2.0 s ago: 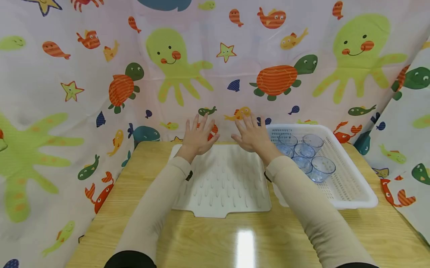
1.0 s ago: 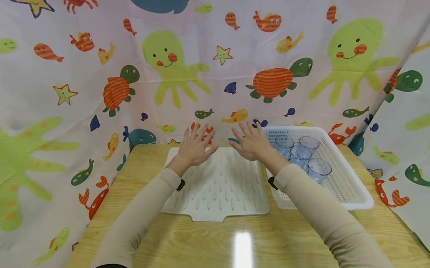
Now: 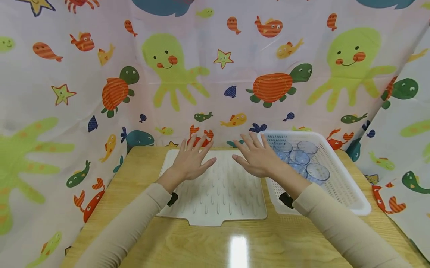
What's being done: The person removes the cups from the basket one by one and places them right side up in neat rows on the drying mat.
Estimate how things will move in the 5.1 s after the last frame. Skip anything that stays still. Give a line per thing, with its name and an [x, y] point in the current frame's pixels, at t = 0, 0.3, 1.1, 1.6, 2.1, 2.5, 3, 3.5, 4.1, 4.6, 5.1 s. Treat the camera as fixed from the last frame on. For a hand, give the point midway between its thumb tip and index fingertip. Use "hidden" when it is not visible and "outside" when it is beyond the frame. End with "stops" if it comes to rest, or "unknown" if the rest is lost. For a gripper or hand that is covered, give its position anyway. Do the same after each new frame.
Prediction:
left hand: [216, 150] [216, 152] [211, 163] [203, 168] [194, 172] [185, 175] [177, 179] [175, 185] [173, 193] [171, 192] unknown

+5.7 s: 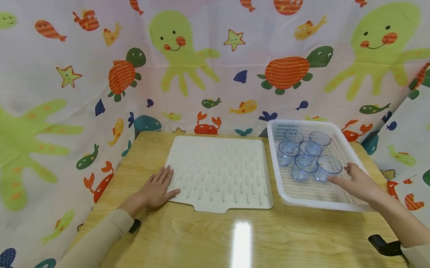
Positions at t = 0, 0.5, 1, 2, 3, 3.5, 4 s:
right hand: [338, 168] [333, 168] [333, 166] [327, 165] [323, 169] [326, 164] [326, 161]

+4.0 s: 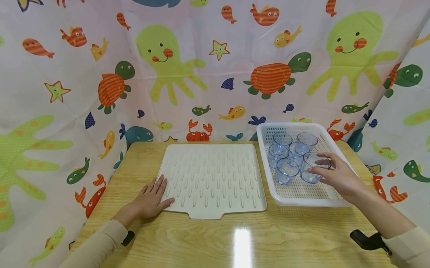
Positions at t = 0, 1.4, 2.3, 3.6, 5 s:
clear blue cup: [314, 167] [293, 167] [272, 163] [244, 159] [215, 152]
right hand: [313, 160] [291, 161] [270, 157] [243, 154] [215, 147]

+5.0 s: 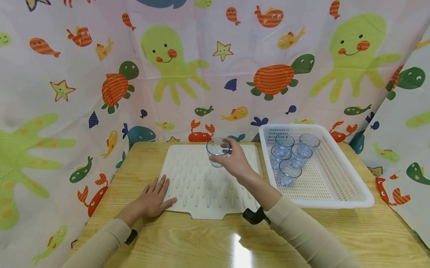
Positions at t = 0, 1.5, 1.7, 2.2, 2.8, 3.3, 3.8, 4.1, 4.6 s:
clear blue cup: [218, 152] [212, 151] [210, 150] [201, 150] [197, 149] stops
right hand: [218, 148] [213, 147] [210, 147] [201, 146] [197, 146] [199, 145] [207, 146] [211, 147] [216, 152]

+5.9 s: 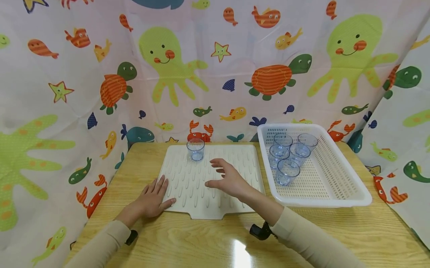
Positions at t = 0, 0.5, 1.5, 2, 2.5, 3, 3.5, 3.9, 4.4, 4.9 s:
right hand: [209, 171] [222, 174] [270, 177] [286, 172] [291, 169] [292, 168] [291, 169] [289, 168] stops

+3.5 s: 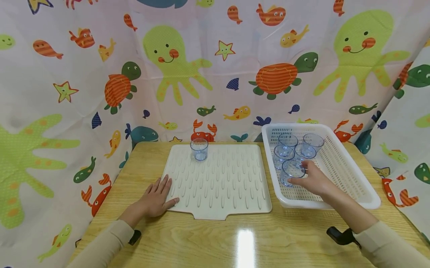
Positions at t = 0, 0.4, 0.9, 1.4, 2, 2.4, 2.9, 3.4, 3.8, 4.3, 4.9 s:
clear blue cup: [292, 172] [293, 172] [292, 172] [292, 172] [291, 172] [294, 168] [295, 167] [292, 165] [288, 165] [281, 162] [260, 157]
right hand: [296, 170] [294, 169] [292, 169] [291, 170] [290, 169] [292, 164] [292, 162] [290, 161] [286, 161] [280, 158] [259, 152]

